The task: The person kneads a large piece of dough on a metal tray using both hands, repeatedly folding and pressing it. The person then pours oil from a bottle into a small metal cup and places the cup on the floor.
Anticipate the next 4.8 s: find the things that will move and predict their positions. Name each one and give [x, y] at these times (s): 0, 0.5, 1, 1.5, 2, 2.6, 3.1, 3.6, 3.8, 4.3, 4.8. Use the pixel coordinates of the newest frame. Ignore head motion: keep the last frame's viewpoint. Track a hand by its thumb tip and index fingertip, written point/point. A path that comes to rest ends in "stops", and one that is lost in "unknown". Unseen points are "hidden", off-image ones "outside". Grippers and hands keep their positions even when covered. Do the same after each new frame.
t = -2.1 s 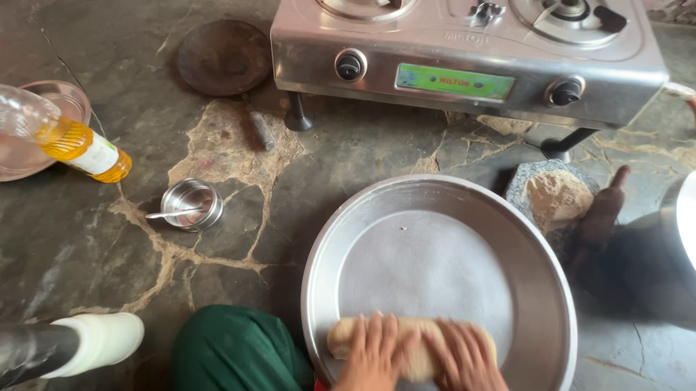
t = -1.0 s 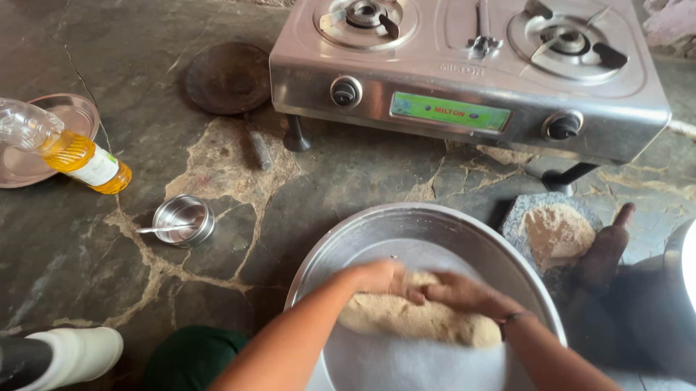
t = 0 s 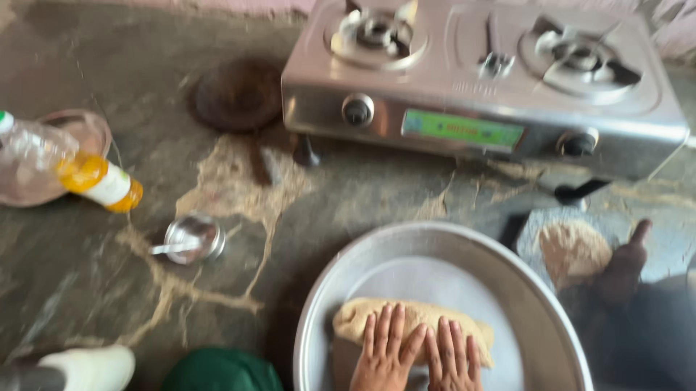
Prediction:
beige dough: [413, 328] [411, 292] [399, 370] [410, 355] [416, 302] [412, 286] [415, 322] [422, 321] [419, 353] [414, 373] [411, 323]
left hand: [408, 349]/[420, 317] [412, 308]/[403, 262] [387, 352]/[382, 334] [409, 346]/[404, 325] [414, 264]/[406, 275] [409, 254]/[403, 262] [411, 351]/[412, 316] [412, 340]/[414, 308] [425, 390]/[422, 368] outside/[400, 343] [402, 308]/[372, 309]
right hand: [432, 352]/[432, 323] [414, 301]/[420, 264] [436, 366]/[434, 347] [419, 341]/[417, 326] [426, 272]/[428, 273] [423, 257]/[424, 265] [425, 343]/[429, 315] [423, 335]/[434, 306] [428, 377]/[426, 364] [423, 389]/[426, 341] [418, 300]/[424, 293]

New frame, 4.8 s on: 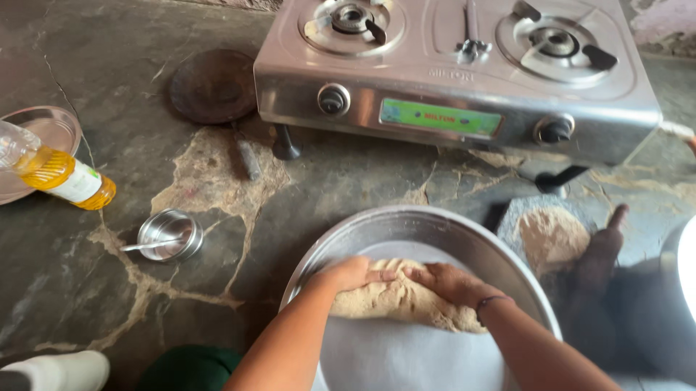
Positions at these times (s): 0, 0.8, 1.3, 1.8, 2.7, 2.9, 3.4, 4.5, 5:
beige dough: [402, 295] [396, 351] [389, 376] [393, 353] [396, 339] [395, 349] [396, 341] [393, 348] [402, 339]
left hand: [393, 282]/[364, 285] [393, 379]/outside [383, 388]/outside [441, 388]/outside [450, 350]/[450, 359] [454, 336]/[452, 341] [455, 296]/[452, 305] [399, 290]/[394, 304] [350, 317]/[352, 327]
right hand: [409, 273]/[414, 267] [405, 381]/[410, 387] [392, 388]/outside [459, 389]/outside [466, 343]/[458, 351] [469, 334]/[453, 341] [464, 307]/[460, 319] [400, 311]/[396, 324] [356, 316]/[348, 332]

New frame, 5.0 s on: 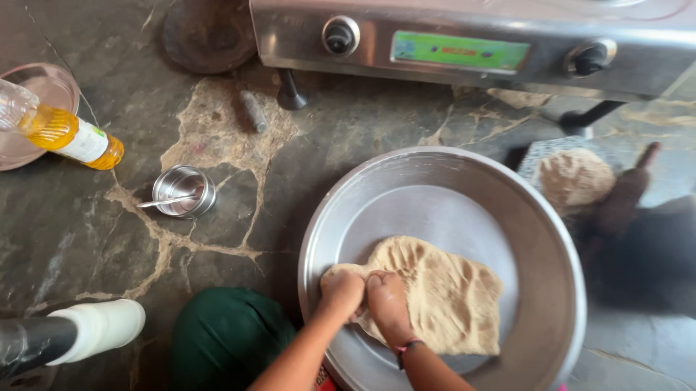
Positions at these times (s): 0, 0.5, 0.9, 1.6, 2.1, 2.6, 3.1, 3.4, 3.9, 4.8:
beige dough: [422, 298] [427, 307] [416, 287] [420, 295] [411, 291] [418, 293] [422, 306] [416, 316] [437, 270] [429, 277]
left hand: [368, 276]/[370, 286] [371, 267]/[372, 278] [367, 256]/[366, 262] [376, 262]/[378, 275] [422, 333]/[418, 332] [421, 323]/[420, 330] [401, 273]/[400, 280] [412, 275]/[419, 289] [423, 292]/[423, 299] [454, 317]/[454, 325]
right hand: [375, 276]/[367, 291] [381, 269]/[380, 272] [383, 304]/[387, 308] [380, 322]/[378, 325] [426, 299]/[423, 309] [439, 315]/[430, 327] [422, 273]/[413, 285] [414, 267]/[413, 281] [440, 290]/[433, 308] [468, 314]/[461, 326]

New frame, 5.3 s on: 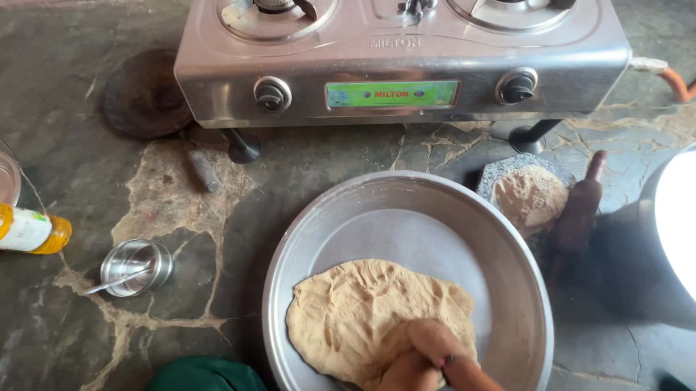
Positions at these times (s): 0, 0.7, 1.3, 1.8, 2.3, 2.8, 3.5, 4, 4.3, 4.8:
beige dough: [380, 319] [375, 317] [381, 312] [386, 312] [385, 314] [387, 292] [383, 357] [378, 336] [383, 319] [376, 338]
left hand: [418, 346]/[423, 353] [422, 291]/[423, 301] [358, 289]/[366, 295] [319, 288]/[321, 291] [332, 253]/[337, 255] [346, 258]/[343, 266] [372, 333]/[380, 341] [362, 308]/[370, 321] [368, 316]/[372, 324] [358, 305]/[366, 313]
right hand: [413, 330]/[410, 340] [442, 285]/[430, 292] [425, 293]/[417, 305] [321, 270]/[321, 259] [372, 252]/[367, 232] [361, 231]/[365, 223] outside [378, 298]/[366, 306] [374, 291]/[366, 297] [372, 306]/[373, 318]

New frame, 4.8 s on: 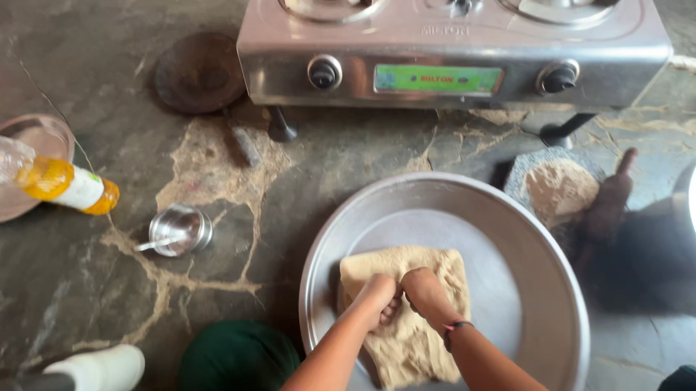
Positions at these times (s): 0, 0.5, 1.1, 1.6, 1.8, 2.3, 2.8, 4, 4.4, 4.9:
beige dough: [406, 313] [406, 309] [400, 288] [400, 325] [405, 297] [403, 302] [412, 297] [407, 292] [416, 291] [413, 278]
left hand: [389, 282]/[395, 290] [386, 318]/[393, 323] [423, 328]/[426, 334] [435, 347]/[436, 360] [436, 330]/[439, 347] [433, 357]/[430, 362] [434, 354]/[432, 358] [387, 302]/[392, 307] [386, 272]/[392, 283] [391, 265]/[405, 275]
right hand: [405, 281]/[404, 293] [399, 307]/[400, 315] [437, 324]/[431, 338] [441, 345]/[437, 358] [446, 337]/[442, 348] [459, 346]/[455, 356] [458, 338]/[455, 347] [399, 288]/[399, 298] [401, 268]/[401, 283] [412, 254]/[407, 263]

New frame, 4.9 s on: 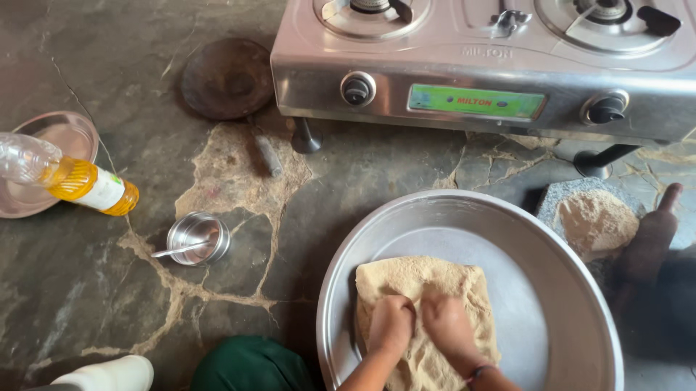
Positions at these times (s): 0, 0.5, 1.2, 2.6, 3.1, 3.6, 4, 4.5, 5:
beige dough: [426, 324] [422, 313] [421, 316] [415, 314] [424, 321] [420, 316] [426, 319] [416, 315] [440, 376]
left hand: [404, 307]/[418, 319] [417, 258]/[420, 274] [382, 283]/[389, 291] [414, 307]/[411, 305] [393, 324]/[400, 334] [395, 323]/[403, 328] [363, 288]/[370, 296] [386, 262]/[383, 265] [404, 332]/[402, 312]
right hand: [427, 296]/[421, 304] [428, 259]/[424, 271] [397, 278]/[389, 286] [423, 277]/[420, 283] [411, 312]/[400, 317] [381, 310]/[382, 315] [434, 253]/[432, 236] [399, 262]/[396, 244] outside

